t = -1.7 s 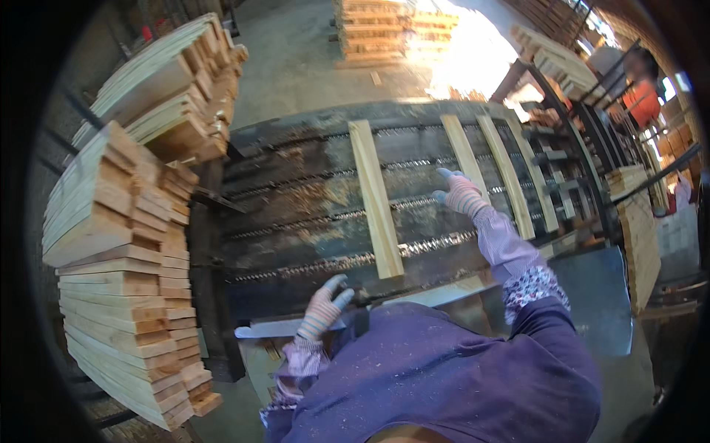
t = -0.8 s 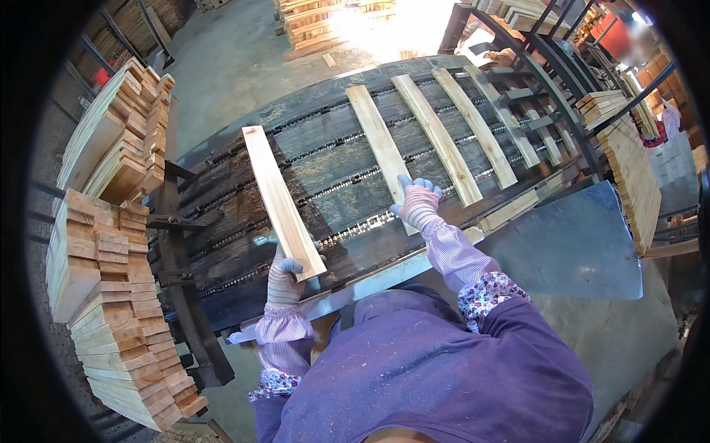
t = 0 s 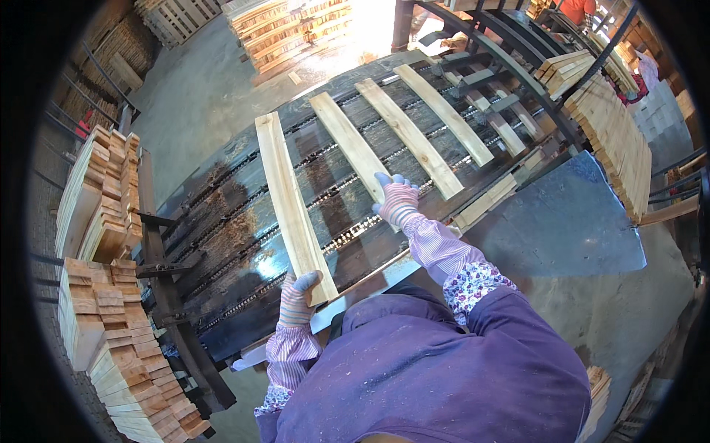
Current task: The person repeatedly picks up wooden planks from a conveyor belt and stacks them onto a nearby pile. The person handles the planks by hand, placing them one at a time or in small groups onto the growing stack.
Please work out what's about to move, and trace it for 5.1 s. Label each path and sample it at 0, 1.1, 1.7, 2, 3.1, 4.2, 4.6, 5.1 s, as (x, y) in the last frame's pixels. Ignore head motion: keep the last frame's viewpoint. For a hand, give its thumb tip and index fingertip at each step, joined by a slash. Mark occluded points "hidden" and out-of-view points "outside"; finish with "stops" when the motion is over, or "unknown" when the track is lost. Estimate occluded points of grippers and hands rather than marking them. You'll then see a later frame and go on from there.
pale wooden plank: (294, 207) (337, 186) (349, 164) (351, 164) (330, 186) (297, 192) (289, 193) (281, 204)
reddish-faced wooden plank: (355, 157) (417, 116) (408, 125) (390, 136) (359, 164) (352, 168) (352, 168) (279, 200)
pale wooden plank: (408, 136) (408, 136) (398, 137) (383, 144) (348, 170) (417, 116) (413, 121) (359, 123)
pale wooden plank: (485, 109) (485, 109) (485, 109) (485, 109) (485, 109) (485, 109) (408, 135) (371, 116)
left hand: (312, 274)/(310, 256) (360, 246)/(353, 232) (378, 205)/(368, 199) (388, 205)/(367, 201) (369, 223)/(344, 216) (322, 247)/(309, 232) (336, 249)/(304, 234) (340, 262)/(303, 246)
right hand: (377, 207)/(382, 173) (440, 172)/(440, 132) (434, 169)/(402, 174) (404, 196)/(387, 163) (361, 222)/(349, 194) (440, 164)/(451, 139) (434, 167)/(446, 144) (389, 150)/(384, 140)

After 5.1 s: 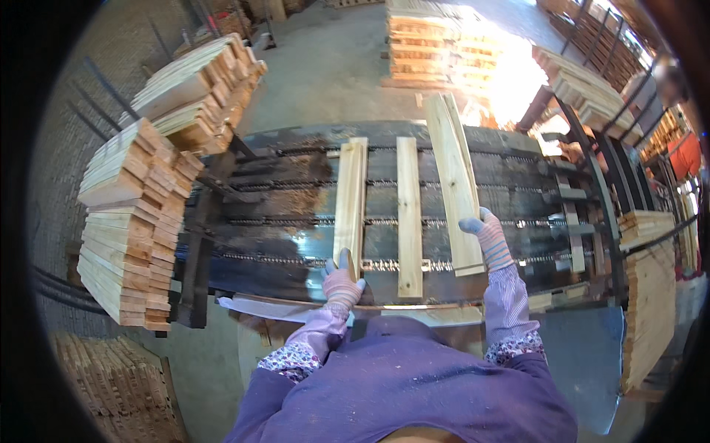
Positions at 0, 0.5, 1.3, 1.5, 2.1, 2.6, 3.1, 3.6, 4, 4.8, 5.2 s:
pale wooden plank: (348, 205) (303, 208) (286, 208) (280, 206) (337, 209) (394, 229) (405, 230) (399, 223) (399, 226) (384, 231) (383, 219)
reddish-faced wooden plank: (356, 207) (244, 209) (228, 202) (224, 204) (306, 218) (399, 238) (429, 238) (427, 232) (417, 234) (388, 236) (384, 224)
pale wooden plank: (453, 183) (158, 82) (174, 120) (174, 120) (174, 120) hidden hidden hidden hidden hidden hidden
knotty yellowish wooden plank: (409, 216) (409, 216) (409, 216) (351, 216) (383, 201) (400, 225) (395, 225) (385, 218) (392, 220) (382, 228) (383, 216)
pale wooden plank: (465, 183) (151, 74) (179, 116) (179, 116) (179, 116) hidden hidden hidden hidden hidden hidden
pale wooden plank: hidden hidden (495, 211) (495, 211) (495, 211) (495, 211) (495, 211) (453, 205) (453, 229) (456, 204) (423, 205)
wavy-edged wooden plank: hidden hidden (530, 220) (530, 220) (530, 220) (530, 220) (530, 220) (530, 220) (530, 220) (530, 220) (433, 221)
left hand: (364, 283)/(343, 250) (292, 264)/(311, 256) (277, 271)/(289, 252) (270, 272)/(285, 251) (317, 279)/(337, 260) (378, 295)/(386, 269) (408, 289)/(402, 265) (393, 293)/(399, 276) (398, 286)/(402, 273) (382, 296)/(383, 273) (381, 281)/(381, 261)
right hand: (462, 221)/(463, 210) (185, 97)/(193, 55) (314, 230)/(330, 191) (314, 256)/(334, 220) (378, 264)/(369, 224) (397, 261)/(393, 248) (397, 269)/(416, 237) (442, 260)/(460, 230) (456, 262)/(442, 236) (434, 268)/(455, 239) (409, 263)/(430, 234)

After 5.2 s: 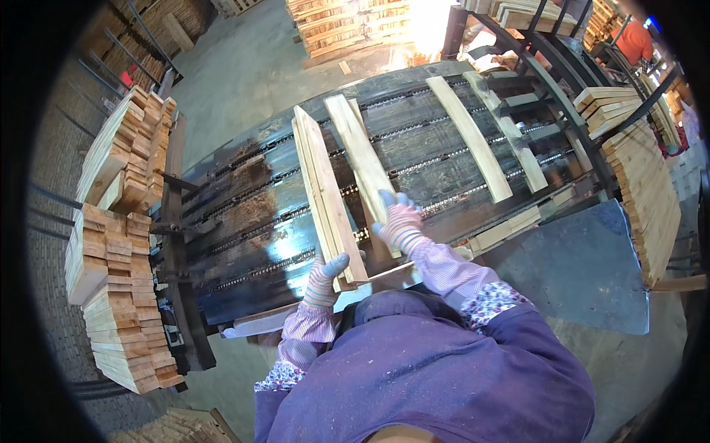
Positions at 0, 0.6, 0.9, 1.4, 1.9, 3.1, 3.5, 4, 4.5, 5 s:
pale wooden plank: (326, 197) (308, 205) (331, 201) (316, 215) (316, 195) (80, 311) (85, 304) (85, 304) (85, 304) hidden
reddish-faced wooden plank: (318, 203) (301, 210) (324, 207) (311, 221) (315, 199) (83, 320) (87, 310) (87, 310) (87, 310) hidden
knotty yellowish wooden plank: (333, 194) (314, 201) (337, 199) (324, 209) (331, 195) (79, 299) (83, 296) (83, 296) (83, 296) hidden
pale wooden plank: (362, 168) (349, 182) (343, 191) (329, 197) (392, 167) (369, 153) (137, 151) (89, 168) (66, 178) (116, 191)
wavy-edged wooden plank: (374, 179) (357, 175) (347, 186) (331, 190) (396, 159) (373, 145) (121, 154) (81, 171) (62, 175) (114, 188)
pale wooden plank: (468, 138) (468, 138) (468, 138) (468, 138) (468, 138) (468, 138) (468, 138) (300, 208) (263, 195) (253, 209)
left hand: (345, 258)/(342, 238) (333, 265)/(328, 242) (350, 249)/(340, 228) (336, 248)/(346, 238) (360, 262)/(323, 246) (70, 280)/(75, 302) (216, 266)/(195, 254) (336, 261)/(315, 234) (298, 253)/(277, 231) (275, 264)/(267, 237)
right hand: (375, 228)/(385, 192) (371, 214)/(363, 190) (362, 234)/(361, 204) (342, 237)/(353, 205) (402, 215)/(412, 181) (393, 193)/(383, 162) (203, 186)/(189, 179) (116, 184)/(112, 176) (87, 183)/(75, 149) (99, 193)/(86, 186)

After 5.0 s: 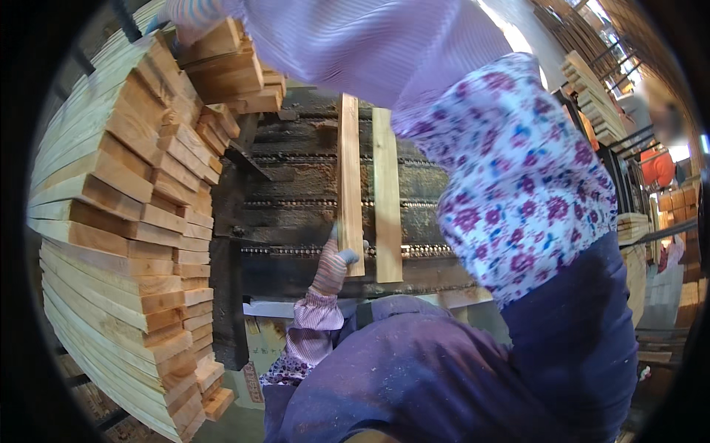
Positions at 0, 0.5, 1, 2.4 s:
pale wooden plank: (351, 183) (362, 176) (396, 186) (417, 171)
pale wooden plank: (386, 194) (368, 184) (410, 189) (430, 171)
pale wooden plank: (608, 245) (608, 245) (503, 199) (500, 163)
left hand: (355, 254)/(350, 219) (374, 270)/(360, 230) (400, 266)/(389, 227) (421, 252)/(400, 213)
right hand: (180, 40)/(160, 19) (479, 220)/(486, 197) (455, 251)/(455, 219) (497, 201)/(515, 175)

